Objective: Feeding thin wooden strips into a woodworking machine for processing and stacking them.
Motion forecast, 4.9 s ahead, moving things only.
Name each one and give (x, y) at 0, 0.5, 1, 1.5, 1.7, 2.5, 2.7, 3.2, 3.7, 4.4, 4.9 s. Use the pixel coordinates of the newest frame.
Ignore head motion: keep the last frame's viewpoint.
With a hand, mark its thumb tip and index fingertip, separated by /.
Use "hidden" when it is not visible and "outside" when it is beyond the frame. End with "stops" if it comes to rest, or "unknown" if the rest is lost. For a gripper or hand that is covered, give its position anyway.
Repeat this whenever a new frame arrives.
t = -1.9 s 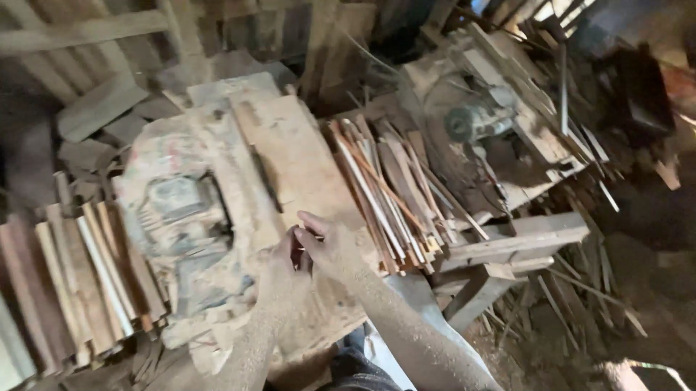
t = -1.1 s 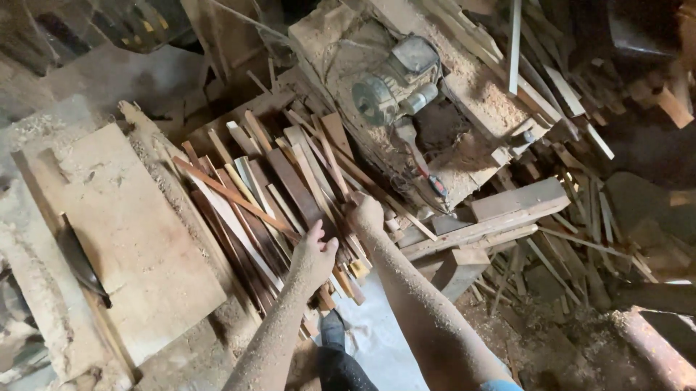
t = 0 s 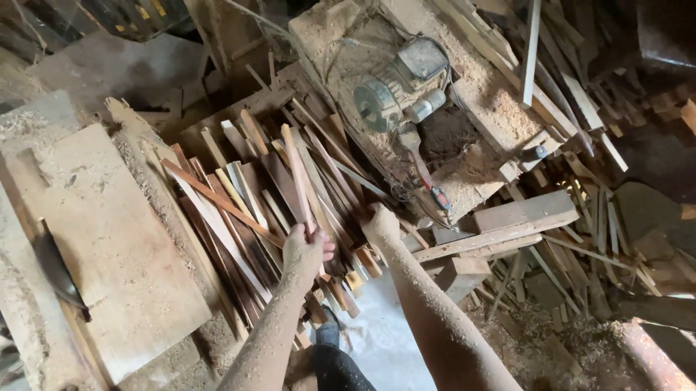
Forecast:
pale wooden board, split into strips: hidden hidden hidden hidden hidden (319, 176) (319, 176) (319, 176) (323, 183) (328, 193) (211, 308)
thin pinkish wooden strip: (298, 180) (311, 179) (318, 180) (332, 167) (321, 157) hidden hidden hidden hidden hidden hidden
wide tan wooden plank: hidden hidden hidden (364, 188) (370, 173) (349, 170) stops
thin reddish-orange wooden strip: (223, 203) (223, 203) (223, 203) (223, 203) (223, 203) (223, 203) (233, 204) (235, 195) (235, 195) (235, 195) hidden
dark brown wooden slat: (283, 189) (283, 189) (283, 189) (283, 189) (283, 189) (283, 189) (283, 189) (311, 192) (328, 184) (365, 162) (365, 162)
left hand: (321, 230)/(316, 230) (332, 227)/(330, 233) (336, 228)/(334, 232) (341, 221)/(339, 228) (343, 218)/(340, 226) (333, 233)/(323, 230) (331, 239)/(307, 235) (312, 241)/(304, 235) (315, 244)/(308, 232) (328, 236)/(318, 229) (234, 296)/(258, 325)
right hand: (362, 212)/(368, 208) (365, 213)/(369, 213) (365, 209)/(366, 211) (381, 186)/(375, 196) (394, 198)/(377, 203) (370, 206)/(375, 203) (337, 224)/(350, 214) (321, 240)/(330, 223) (345, 212)/(350, 208) (358, 230)/(359, 240) (244, 255)/(245, 249)

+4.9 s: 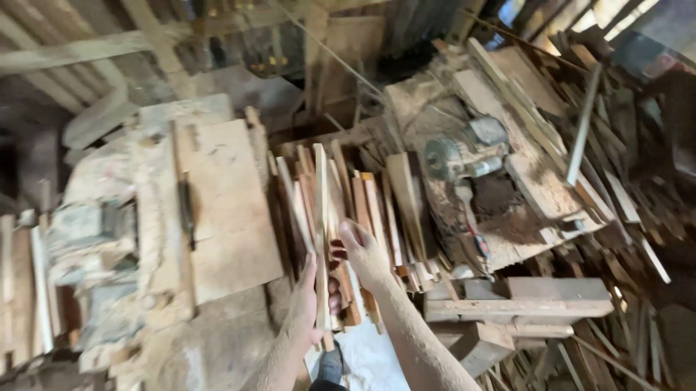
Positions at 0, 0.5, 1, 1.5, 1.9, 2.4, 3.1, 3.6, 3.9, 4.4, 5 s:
pale wooden board, split into strips: (322, 241) (204, 353) outside (153, 387) (155, 355) (142, 311) (152, 345) outside outside outside (153, 348)
left hand: (317, 255)/(329, 283) (225, 381)/(242, 371) outside outside outside/(193, 368) (191, 382)/(186, 322) outside outside outside outside outside/(189, 365)
right hand: (341, 222)/(334, 224) (248, 289)/(249, 303) (199, 334)/(203, 320) (185, 324)/(190, 314) (193, 288)/(199, 279) (189, 302)/(197, 294) (217, 330)/(208, 346) outside (161, 324)/(187, 308) (187, 323)/(192, 314) (184, 289)/(189, 277)

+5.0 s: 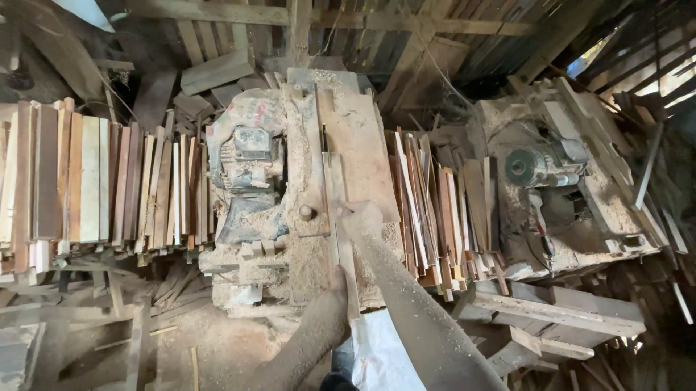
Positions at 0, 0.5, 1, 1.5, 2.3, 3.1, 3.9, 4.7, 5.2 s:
pale wooden board, split into strips: (340, 234) (334, 195) (337, 219) (398, 233) (343, 274) (334, 243) (330, 185) (347, 291) (346, 250)
thin pale wooden offcut: hidden hidden hidden (371, 218) (374, 186) stops
left hand: (333, 322)/(338, 264) (333, 265)/(333, 230) (360, 301)/(337, 269) (388, 294)/(374, 288) (354, 321)/(348, 320) (334, 350)/(339, 282) (334, 254)/(330, 216) (361, 352)/(352, 375) (355, 327)/(351, 336)
right hand: (334, 208)/(334, 202) (329, 212)/(336, 207) (340, 243)/(342, 238) (404, 235)/(399, 239) (333, 258)/(332, 253) (328, 219)/(338, 234) (334, 202)/(330, 200) (367, 294)/(350, 269) (342, 236)/(344, 233)

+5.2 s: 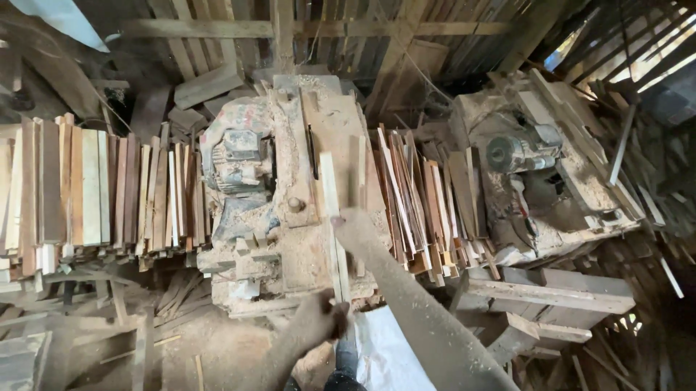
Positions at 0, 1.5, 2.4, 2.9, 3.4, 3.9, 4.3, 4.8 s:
pale wooden board, split into strips: (334, 230) (317, 185) (345, 199) (329, 195) (141, 183) (48, 165) (53, 159) (62, 172)
thin pale wooden offcut: (362, 181) (362, 181) (362, 181) (334, 153) hidden hidden hidden hidden
left hand: (345, 300)/(343, 309) (326, 252)/(319, 216) (362, 272)/(350, 269) (344, 268)/(341, 255) (175, 262)/(168, 249) (62, 220)/(45, 213) (79, 220)/(54, 208) (168, 220)/(168, 210)
right hand: (329, 218)/(332, 216) (318, 201)/(321, 200) (356, 237)/(360, 232) (337, 251)/(334, 242) (167, 251)/(164, 238) (60, 219)/(70, 210) (78, 214)/(82, 215) (176, 221)/(166, 213)

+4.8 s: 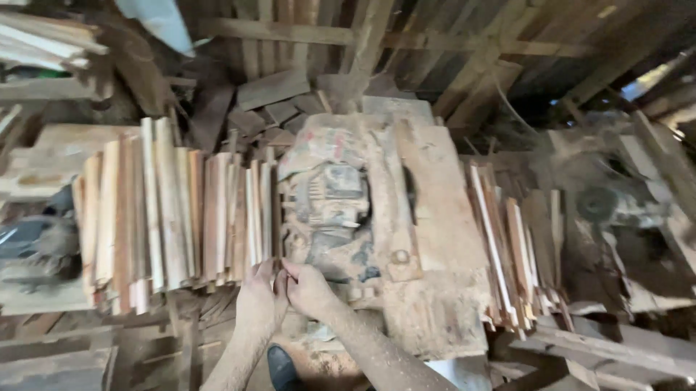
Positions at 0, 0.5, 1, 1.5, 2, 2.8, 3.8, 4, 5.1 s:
wide dark reddish-brown plank: hidden hidden hidden hidden (536, 254) (564, 247) (442, 290) (437, 287) (428, 257)
left hand: (280, 273)/(276, 258) (502, 284)/(506, 273) (550, 290)/(530, 279) (542, 283)/(525, 276) (537, 283)/(520, 277) (571, 282)/(548, 279) (451, 348)/(442, 338) (462, 368)/(442, 327) (433, 330)/(424, 283)
right hand: (287, 274)/(274, 262) (518, 282)/(512, 272) (536, 278)/(535, 277) (528, 274)/(535, 289) (541, 281)/(540, 287) (592, 250)/(570, 251) (432, 292)/(439, 277) (430, 286)/(436, 273) (421, 251)/(427, 261)

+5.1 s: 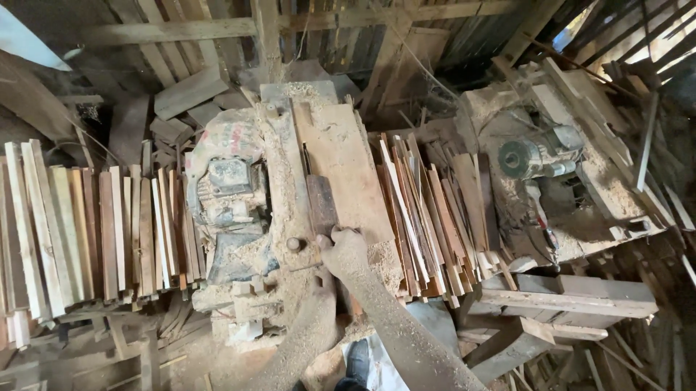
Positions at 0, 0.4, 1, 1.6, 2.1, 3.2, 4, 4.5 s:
wide dark reddish-brown plank: (328, 241) (327, 233) (325, 221) (323, 209) (321, 203) (318, 183) (312, 175) (337, 279)
left hand: (338, 315)/(325, 268) (329, 301)/(325, 255) (324, 285)/(323, 244) (323, 274)/(326, 252) (336, 273)/(326, 248) (333, 255)/(324, 233) (328, 246)/(324, 236) (344, 328)/(338, 328)
right hand: (319, 236)/(331, 245) (319, 226)/(329, 236) (316, 214)/(326, 227) (308, 218)/(324, 227) (298, 227)/(334, 226) (298, 209)/(329, 208) (300, 199)/(325, 199) (338, 295)/(347, 308)

